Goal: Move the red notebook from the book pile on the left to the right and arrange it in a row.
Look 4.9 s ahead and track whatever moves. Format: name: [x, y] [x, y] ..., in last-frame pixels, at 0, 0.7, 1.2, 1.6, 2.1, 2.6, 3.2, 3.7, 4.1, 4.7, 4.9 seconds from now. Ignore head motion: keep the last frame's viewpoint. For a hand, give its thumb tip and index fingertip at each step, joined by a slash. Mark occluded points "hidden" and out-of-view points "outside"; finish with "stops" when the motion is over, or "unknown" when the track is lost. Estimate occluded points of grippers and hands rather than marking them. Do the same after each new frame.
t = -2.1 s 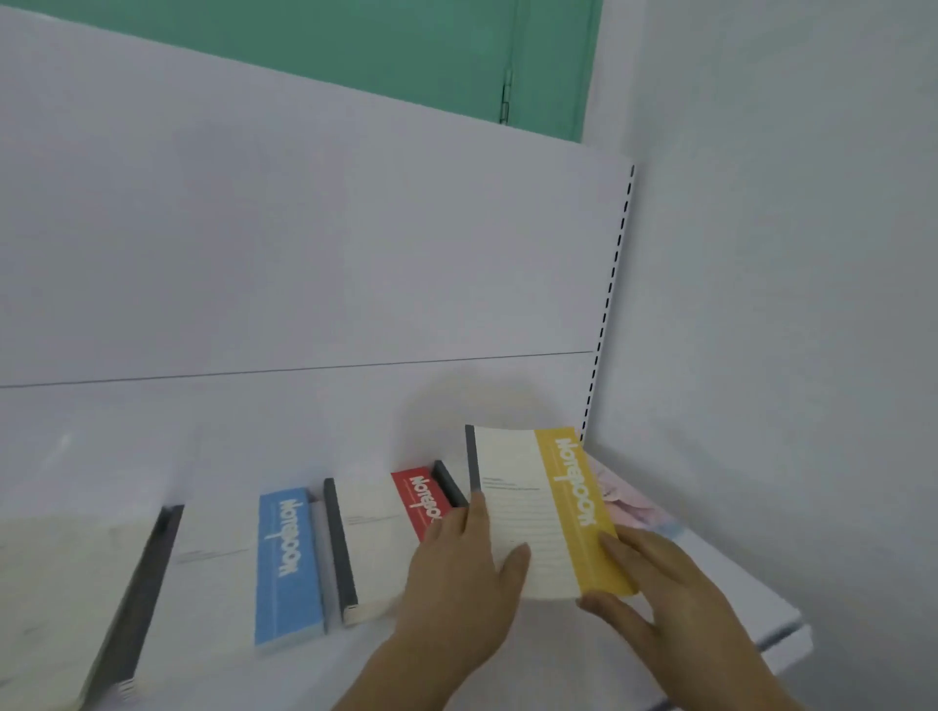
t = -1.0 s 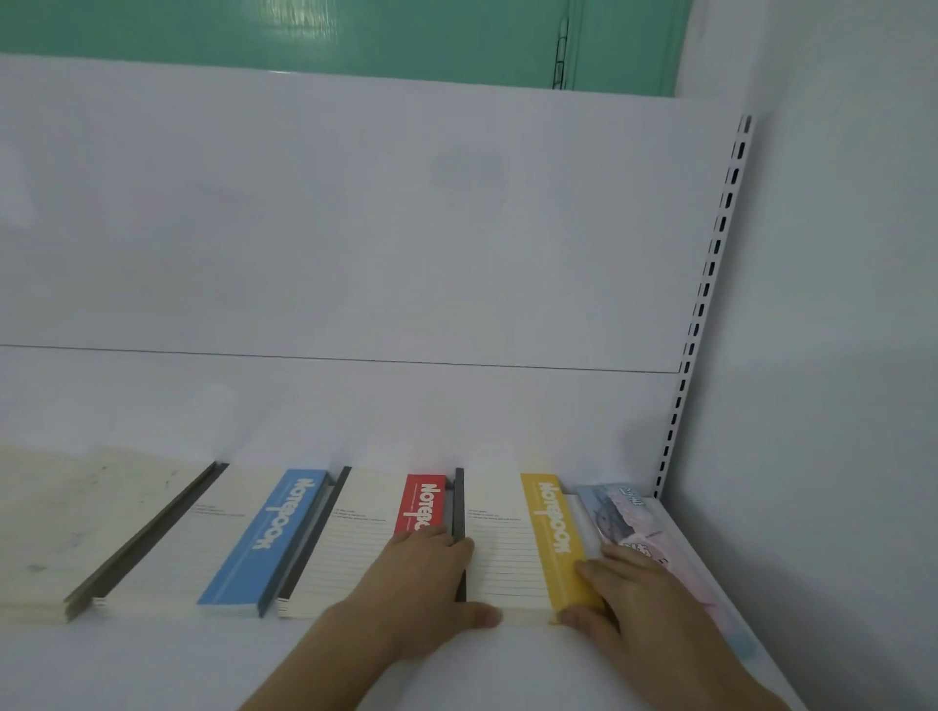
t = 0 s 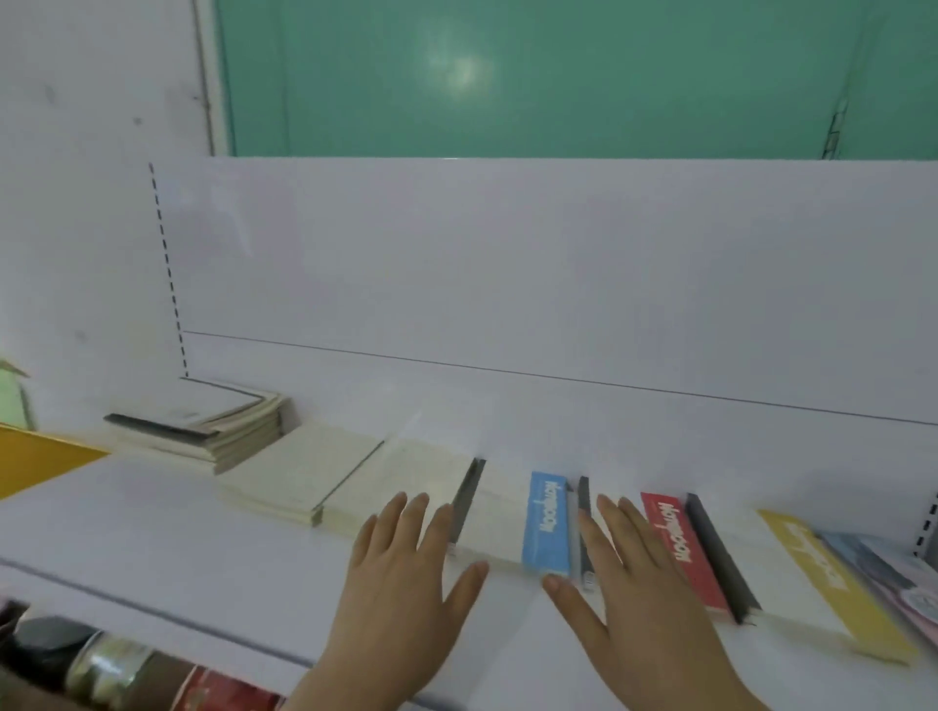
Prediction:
red-striped notebook: [198, 403] [198, 403] [198, 403] [200, 408] [168, 338] [156, 370] [162, 386] hidden hidden hidden hidden
red-striped notebook: hidden hidden hidden hidden [44, 371] [78, 350] [121, 324] [138, 386] [194, 428] [528, 554] [602, 559]
left hand: [474, 569]/[438, 545] [84, 506]/[84, 456] [114, 429]/[116, 393] [110, 429]/[130, 419] [37, 374]/[68, 342] [43, 382]/[54, 369] [54, 392]/[61, 379] [88, 393]/[97, 387] [152, 426]/[170, 435] [455, 528]/[474, 489] [544, 538]/[551, 521]
right hand: [553, 566]/[581, 545] [102, 502]/[179, 440] [128, 417]/[182, 383] [151, 410]/[165, 421] [85, 334]/[105, 345] [129, 399]/[175, 380] [136, 341]/[134, 343] [150, 412]/[145, 407] [191, 464]/[212, 436] [479, 660]/[586, 609] [593, 650]/[673, 632]

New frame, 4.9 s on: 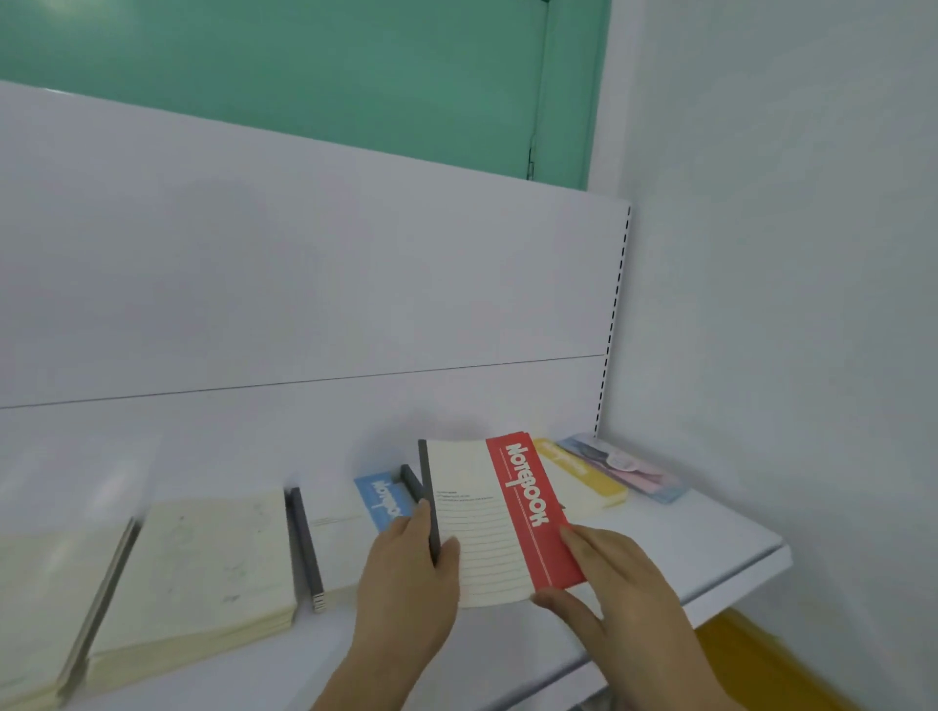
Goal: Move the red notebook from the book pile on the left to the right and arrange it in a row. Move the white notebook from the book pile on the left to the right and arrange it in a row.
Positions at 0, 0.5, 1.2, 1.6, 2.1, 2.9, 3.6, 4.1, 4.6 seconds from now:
red-striped notebook: [498, 517] [486, 495] [483, 496] [478, 498] [470, 491] stops
left hand: [452, 524]/[449, 507] [499, 539]/[456, 502] [504, 531]/[447, 521] [490, 533]/[447, 515] [492, 517]/[433, 489] outside outside outside outside
right hand: [537, 588]/[563, 543] [533, 514]/[534, 497] [530, 519]/[522, 510] [530, 525]/[521, 516] [513, 516]/[501, 497] outside outside outside outside

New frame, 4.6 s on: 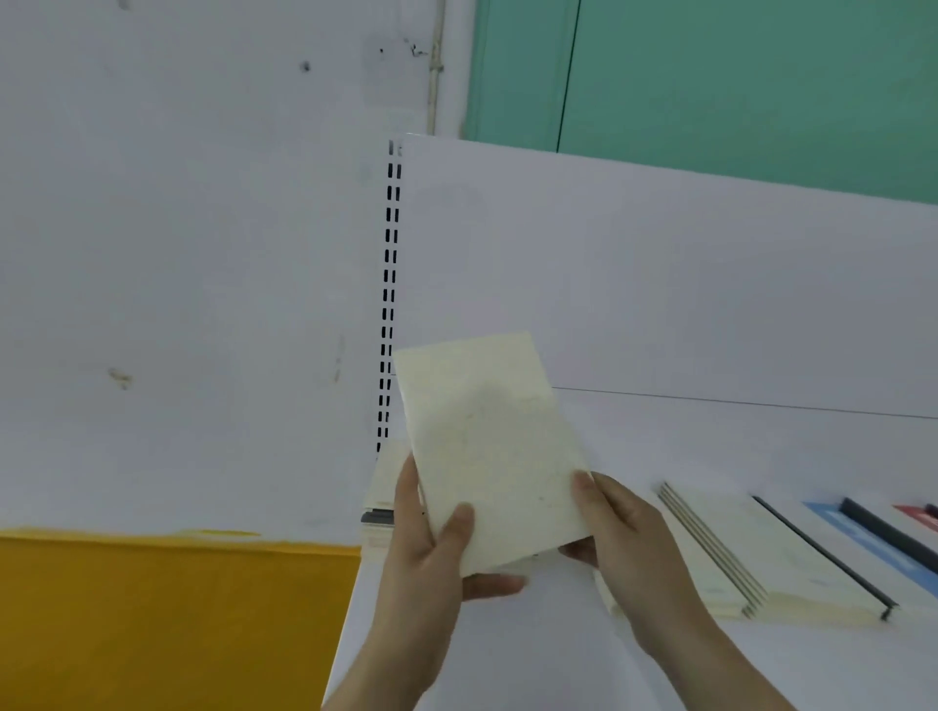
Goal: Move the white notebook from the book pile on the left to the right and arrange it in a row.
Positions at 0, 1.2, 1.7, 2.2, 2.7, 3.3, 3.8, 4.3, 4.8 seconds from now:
plain white notebook: [491, 452] [470, 463] hidden hidden hidden hidden hidden hidden hidden
plain white notebook: [387, 476] [577, 491] [679, 538] [847, 547] [792, 545] [791, 544] [790, 542] [777, 539] [777, 539]
left hand: [471, 501]/[434, 440] [488, 520]/[499, 489] [612, 548]/[624, 518] [796, 553]/[741, 496] [763, 542]/[712, 506] [814, 600]/[725, 517] [821, 600]/[721, 518] [805, 580]/[726, 510] [536, 531]/[496, 510]
right hand: [585, 471]/[553, 491] [643, 520]/[628, 550] [766, 587]/[732, 549] [915, 583]/[911, 536] [850, 556]/[840, 520] [864, 602]/[817, 536] [863, 601]/[806, 533] [876, 573]/[806, 505] [630, 551]/[609, 486]

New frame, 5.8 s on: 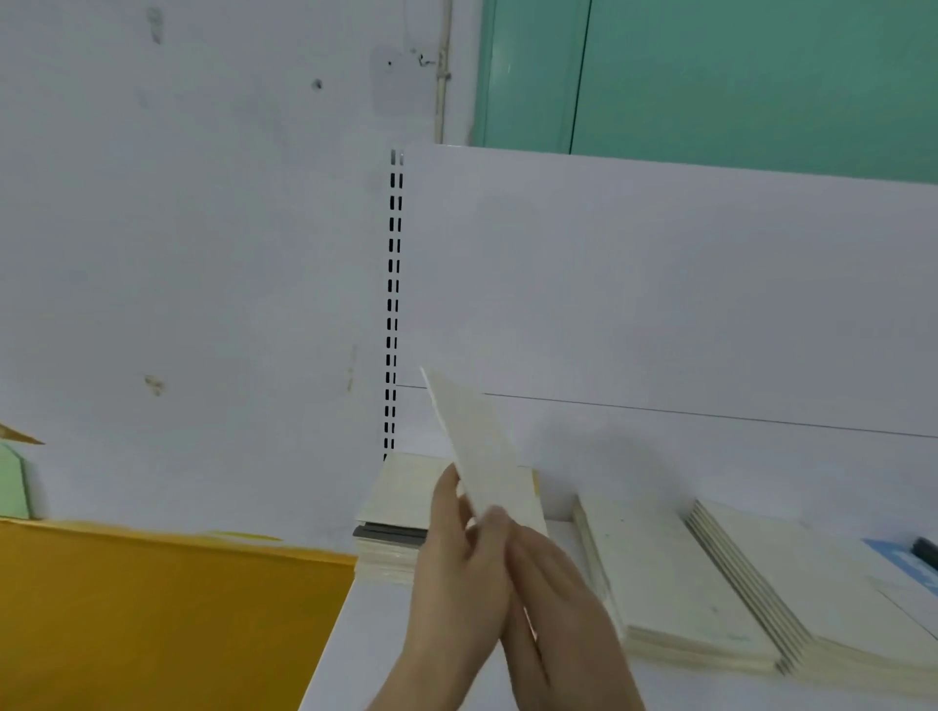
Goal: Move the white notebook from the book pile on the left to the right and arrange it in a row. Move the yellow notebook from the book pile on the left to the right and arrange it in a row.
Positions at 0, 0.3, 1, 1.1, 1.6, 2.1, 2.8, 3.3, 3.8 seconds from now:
plain white notebook: [481, 447] [449, 490] [415, 502] [449, 495] hidden hidden hidden hidden hidden
plain white notebook: [407, 491] [407, 491] [547, 431] [528, 434] [537, 496] [684, 547] [660, 571] [669, 568] [675, 566]
left hand: [494, 493]/[485, 455] [402, 512]/[399, 464] [385, 522]/[379, 473] [415, 512]/[411, 465] [497, 499]/[509, 472] [637, 548]/[607, 512] [631, 543]/[600, 532] [684, 628]/[625, 533] [639, 572]/[607, 515]
right hand: [495, 575]/[477, 523] [555, 517]/[544, 477] [595, 451]/[588, 471] [560, 499]/[557, 478] [556, 601]/[548, 541] [752, 588]/[746, 537] [726, 593]/[727, 608] [766, 656]/[697, 574] [678, 561]/[653, 520]

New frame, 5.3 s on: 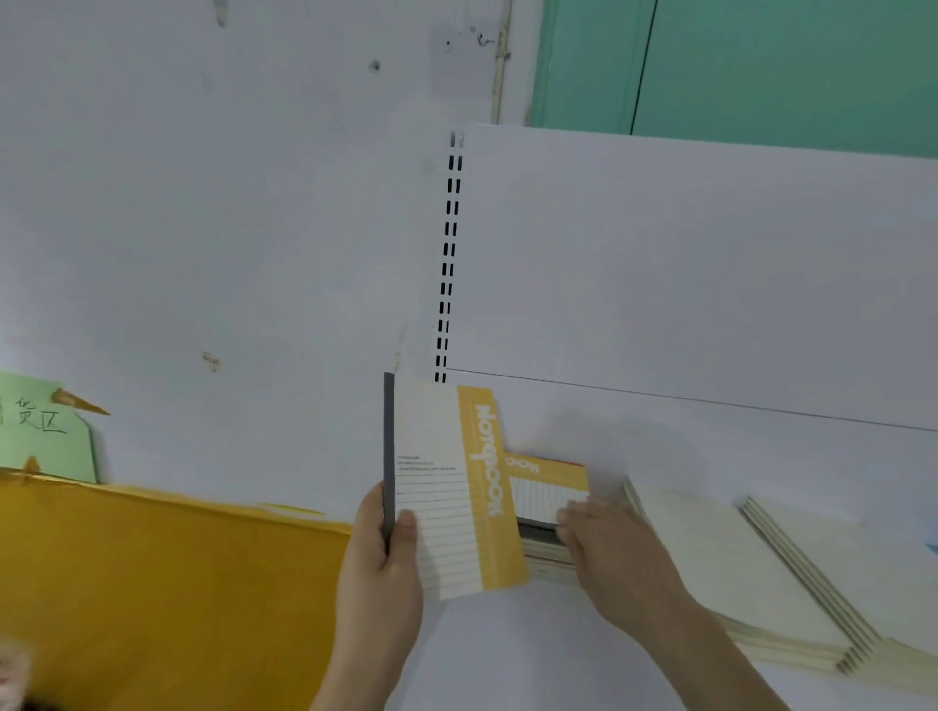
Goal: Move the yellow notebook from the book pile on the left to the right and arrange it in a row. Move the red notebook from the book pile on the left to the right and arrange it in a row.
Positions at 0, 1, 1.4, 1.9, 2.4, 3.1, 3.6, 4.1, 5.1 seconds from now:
yellow-striped notebook: [451, 488] [469, 444] hidden hidden hidden hidden hidden hidden hidden
yellow-striped notebook: [542, 493] [530, 478] [641, 512] outside outside outside outside outside hidden
left hand: [404, 509]/[413, 473] [478, 498]/[484, 455] [611, 530]/[613, 489] outside outside outside outside outside outside
right hand: [565, 522]/[560, 533] [511, 566]/[515, 533] [672, 645]/[686, 568] outside outside outside outside outside outside

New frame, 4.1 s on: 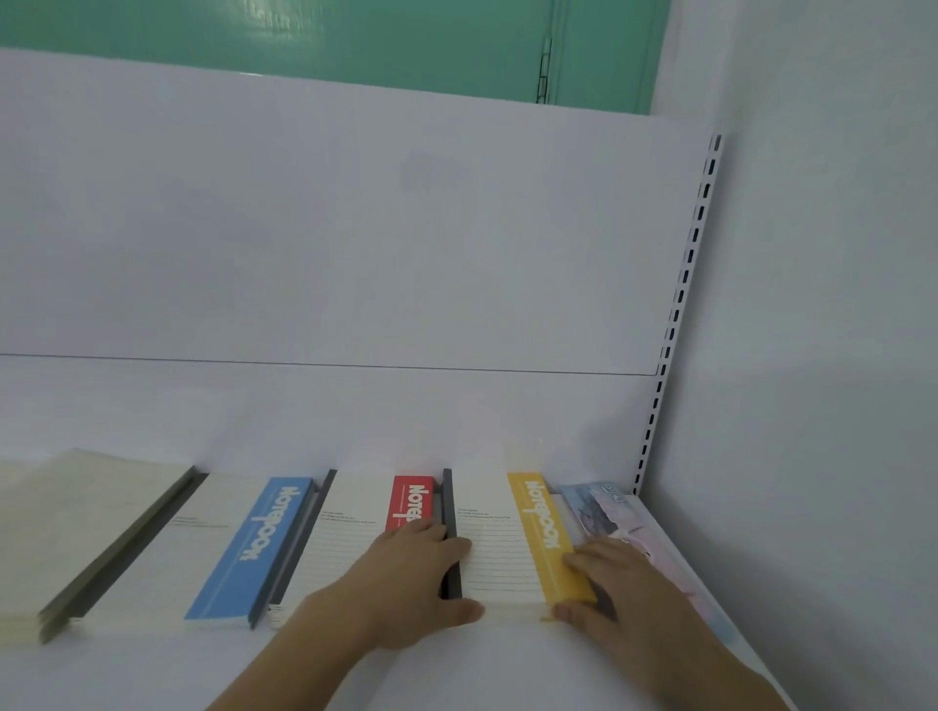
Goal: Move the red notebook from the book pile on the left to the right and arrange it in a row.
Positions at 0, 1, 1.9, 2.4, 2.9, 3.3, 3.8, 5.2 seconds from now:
yellow-striped notebook: [510, 538] hidden hidden hidden hidden hidden hidden outside
left hand: [486, 600]/[468, 546] outside outside outside outside outside outside outside
right hand: [572, 607]/[554, 537] outside outside outside outside outside outside outside

